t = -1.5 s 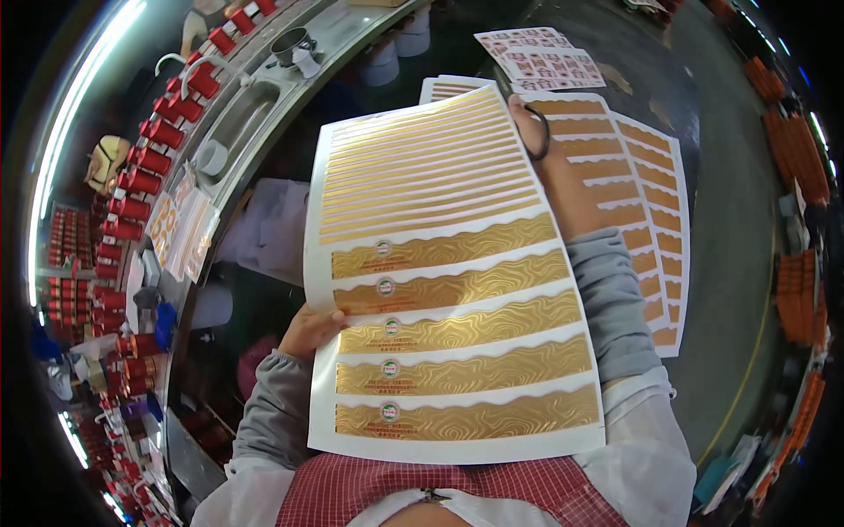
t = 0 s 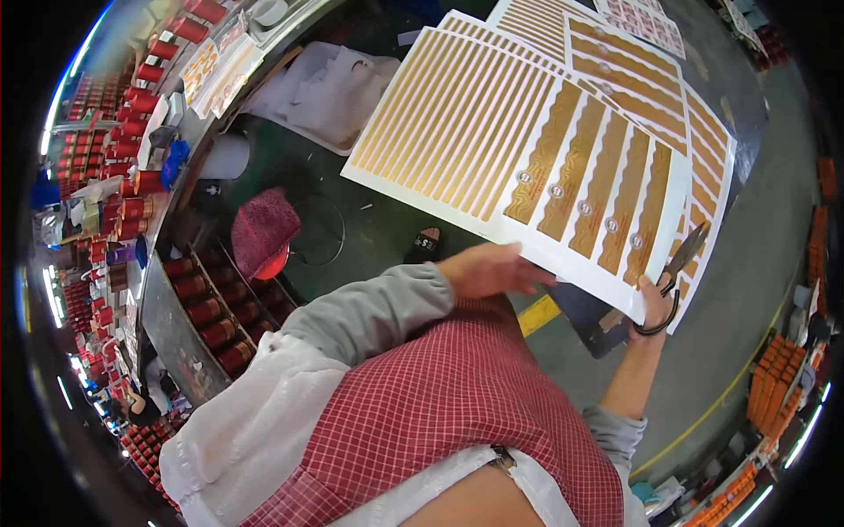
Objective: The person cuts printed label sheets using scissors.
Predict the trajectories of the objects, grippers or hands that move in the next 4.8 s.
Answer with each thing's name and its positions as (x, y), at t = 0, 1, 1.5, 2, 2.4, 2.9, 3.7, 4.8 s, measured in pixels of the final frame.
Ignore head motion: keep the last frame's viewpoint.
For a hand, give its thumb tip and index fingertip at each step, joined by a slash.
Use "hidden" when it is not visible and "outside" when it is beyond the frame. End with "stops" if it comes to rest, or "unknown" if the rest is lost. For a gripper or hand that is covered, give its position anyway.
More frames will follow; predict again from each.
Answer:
black scissors: (673, 271) (684, 248) (712, 283) (715, 310) (716, 311) (701, 320) (733, 310) (675, 275)
gold striped label sheets: (508, 148) (519, 150) (558, 92) (561, 92) (569, 99) (515, 240) (523, 197) (535, 174)
left hand: (520, 240)/(548, 253) (405, 121)/(409, 115) (386, 98)/(399, 71) (384, 107)/(396, 79) (387, 108)/(398, 78) (386, 151)/(406, 139) (389, 129)/(401, 118) (434, 149)/(439, 145)
right hand: (645, 279)/(648, 262) (668, 253)/(668, 244) (693, 277)/(707, 261) (694, 303)/(710, 286) (693, 308)/(710, 291) (673, 308)/(674, 302) (698, 301)/(708, 294) (666, 267)/(672, 263)

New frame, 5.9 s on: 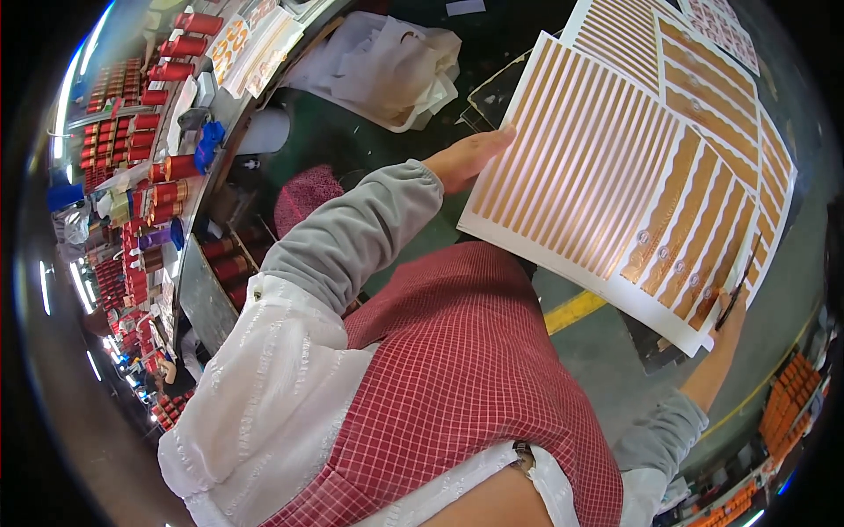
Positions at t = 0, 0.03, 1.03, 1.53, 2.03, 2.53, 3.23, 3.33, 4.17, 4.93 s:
black scissors: (735, 292) (734, 293) (731, 294) (731, 296) (771, 362) (743, 321) (589, 367) (592, 356) (603, 332) (599, 339)
gold striped label sheets: (609, 184) (609, 185) (611, 188) (619, 195) (697, 131) (652, 182) (605, 188) (603, 189) (602, 185) (594, 186)
left hand: (513, 131)/(524, 148) (514, 133)/(525, 147) (500, 133)/(510, 151) (503, 151)/(505, 148) (513, 98)/(526, 80) (528, 125)/(535, 117) (503, 157)/(508, 144) (502, 159)/(506, 145) (493, 165)/(504, 153) (490, 168)/(502, 151)
right hand: (724, 291)/(730, 280) (725, 290)/(730, 280) (721, 285)/(726, 282) (721, 286)/(724, 279) (765, 333)/(771, 333) (739, 301)/(745, 292) (594, 376)/(572, 369) (598, 361)/(573, 356) (615, 337)/(579, 343) (616, 351)/(571, 349)

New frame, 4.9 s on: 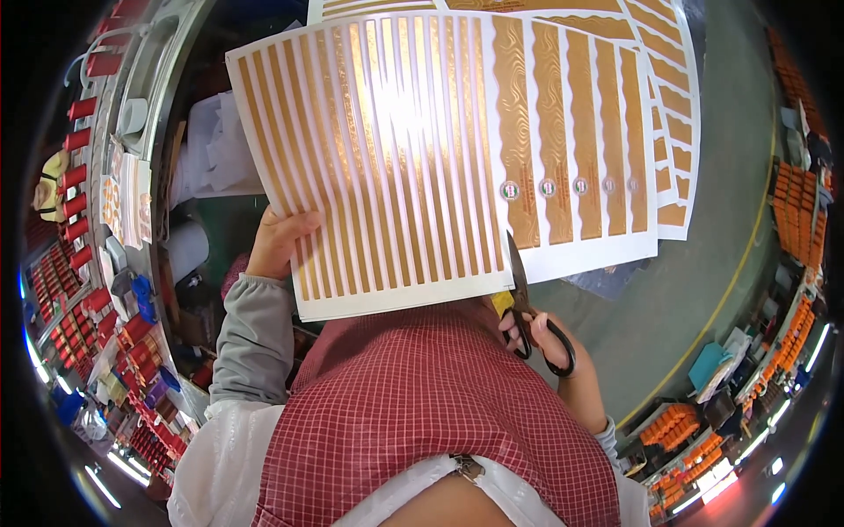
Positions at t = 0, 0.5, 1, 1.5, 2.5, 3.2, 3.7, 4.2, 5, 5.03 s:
black scissors: (524, 306) (519, 294) (517, 290) (532, 291) (531, 277) (530, 272) (531, 268) (524, 267) (529, 235) (529, 236)
gold striped label sheets: (429, 158) (427, 163) (423, 166) (424, 172) (415, 165) (415, 162) (414, 169) (410, 174) (404, 175) (403, 176)
left hand: (311, 217)/(318, 189) (320, 226)/(325, 200) (321, 231)/(327, 204) (323, 232)/(333, 207) (325, 223)/(337, 201) (320, 229)/(331, 205) (321, 231)/(333, 203) (323, 237)/(333, 210) stops
right hand: (543, 314)/(505, 325) (528, 298)/(504, 324) (524, 290)/(501, 321) (547, 294)/(504, 313) (562, 271)/(510, 306) (559, 272)/(512, 307) (553, 258)/(503, 291) (540, 267)/(502, 298) (531, 236)/(493, 236) (531, 235)/(491, 233)

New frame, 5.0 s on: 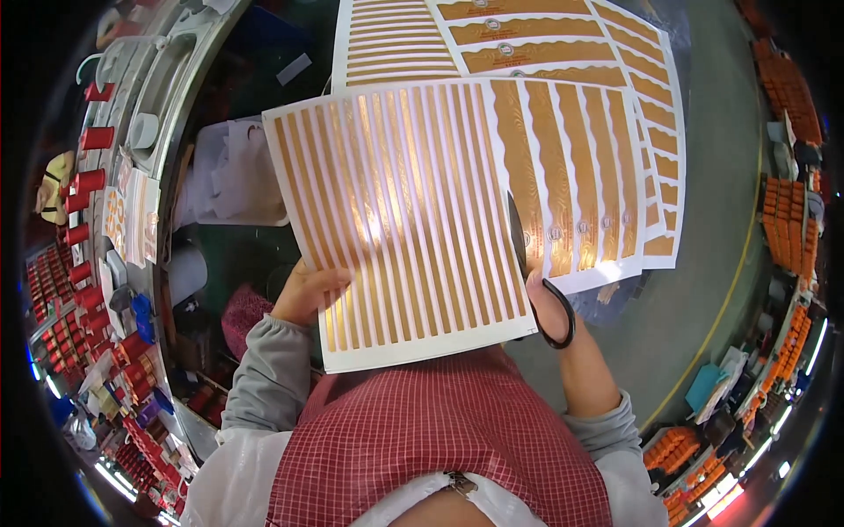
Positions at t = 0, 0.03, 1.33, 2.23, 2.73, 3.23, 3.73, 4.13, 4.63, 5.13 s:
black scissors: (530, 271) (530, 272) (529, 261) (587, 222) stops
gold striped label sheets: (415, 217) (414, 218) (415, 220) (397, 219) (394, 227) (394, 204) (389, 215) (398, 217) (401, 208) (404, 213)
thin-framed eyeglasses: hidden hidden hidden hidden hidden (463, 458) (609, 166) (625, 35) stops
left hand: (344, 276)/(353, 248) (344, 275)/(353, 248) (343, 278)/(353, 250) (341, 268)/(350, 247) (332, 275)/(342, 260) (325, 253)/(332, 266) (329, 264)/(334, 261) (343, 270)/(347, 259) (342, 265)/(353, 246) (340, 263)/(353, 246)

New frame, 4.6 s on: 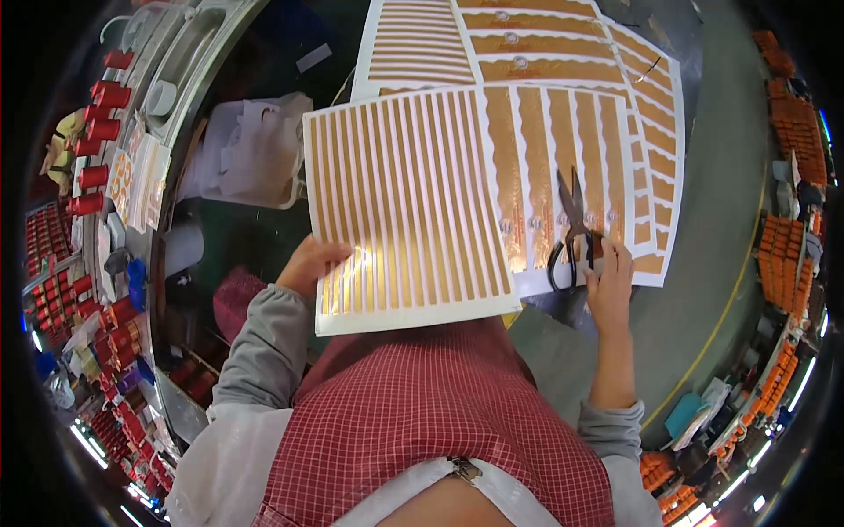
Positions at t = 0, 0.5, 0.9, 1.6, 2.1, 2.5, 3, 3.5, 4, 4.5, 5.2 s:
black scissors: (576, 229) (578, 232) (575, 272) (520, 257) (522, 242) (531, 227) (535, 216) (533, 205) (527, 187) (524, 172) (522, 152)
gold striped label sheets: (406, 204) (408, 209) (412, 213) (412, 227) (411, 227) (414, 218) (412, 221) (414, 220) stops
left hand: (344, 252)/(356, 235) (343, 249)/(356, 236) (349, 255)/(362, 237) (347, 271)/(361, 247) stops
right hand: (595, 273)/(607, 243) (580, 266)/(596, 240) (579, 293)/(586, 287) (537, 254)/(500, 248) (533, 240)/(486, 241) (549, 221)/(504, 231) (551, 211)/(511, 225) (550, 199)/(506, 215) (543, 184)/(496, 196) (529, 172)/(492, 191) (532, 147)/(497, 162)

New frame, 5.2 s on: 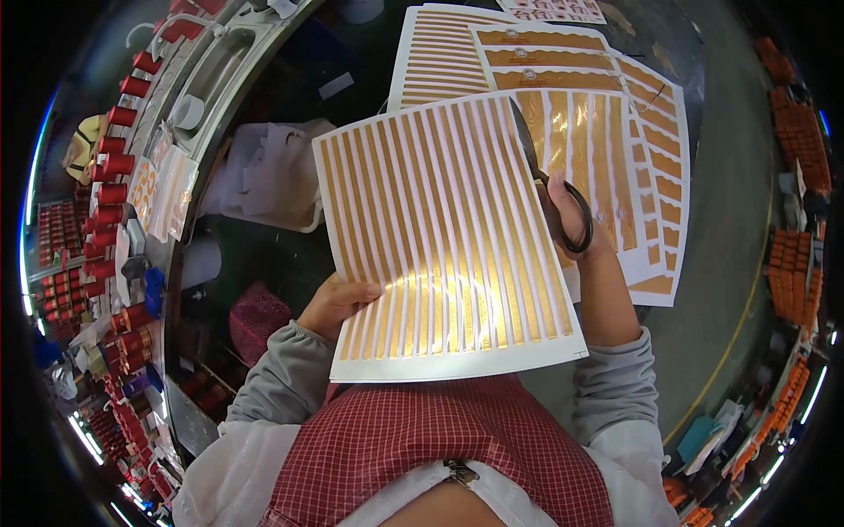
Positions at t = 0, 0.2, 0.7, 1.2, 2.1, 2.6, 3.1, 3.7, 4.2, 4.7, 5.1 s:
black scissors: (541, 178) (539, 174) (535, 165) (532, 154) (563, 192) (553, 335) (658, 212) (645, 229) (660, 234) (520, 332) (515, 322)
gold striped label sheets: (439, 235) (438, 233) (440, 234) (440, 237) (434, 204) (434, 162) (493, 160) (583, 172) (493, 146) (455, 146) (448, 169)
left hand: (373, 289)/(388, 270) (372, 288)/(387, 271) (373, 289)/(386, 270) (374, 292)/(388, 273) (373, 249)/(385, 237) (384, 209)/(391, 192) (420, 207)/(429, 199) (452, 205)/(456, 191) (422, 197)/(429, 181) (393, 207)/(401, 189) (391, 223)/(399, 202)
right hand: (549, 174)/(516, 188) (541, 167)/(502, 179) (543, 155)/(506, 165) (535, 150)/(506, 167) (559, 204)/(548, 203) (564, 359)/(543, 353) (636, 223)/(626, 201) (596, 221)/(603, 194) (645, 227)/(640, 226) (527, 347)/(506, 335) (517, 338)/(501, 330)

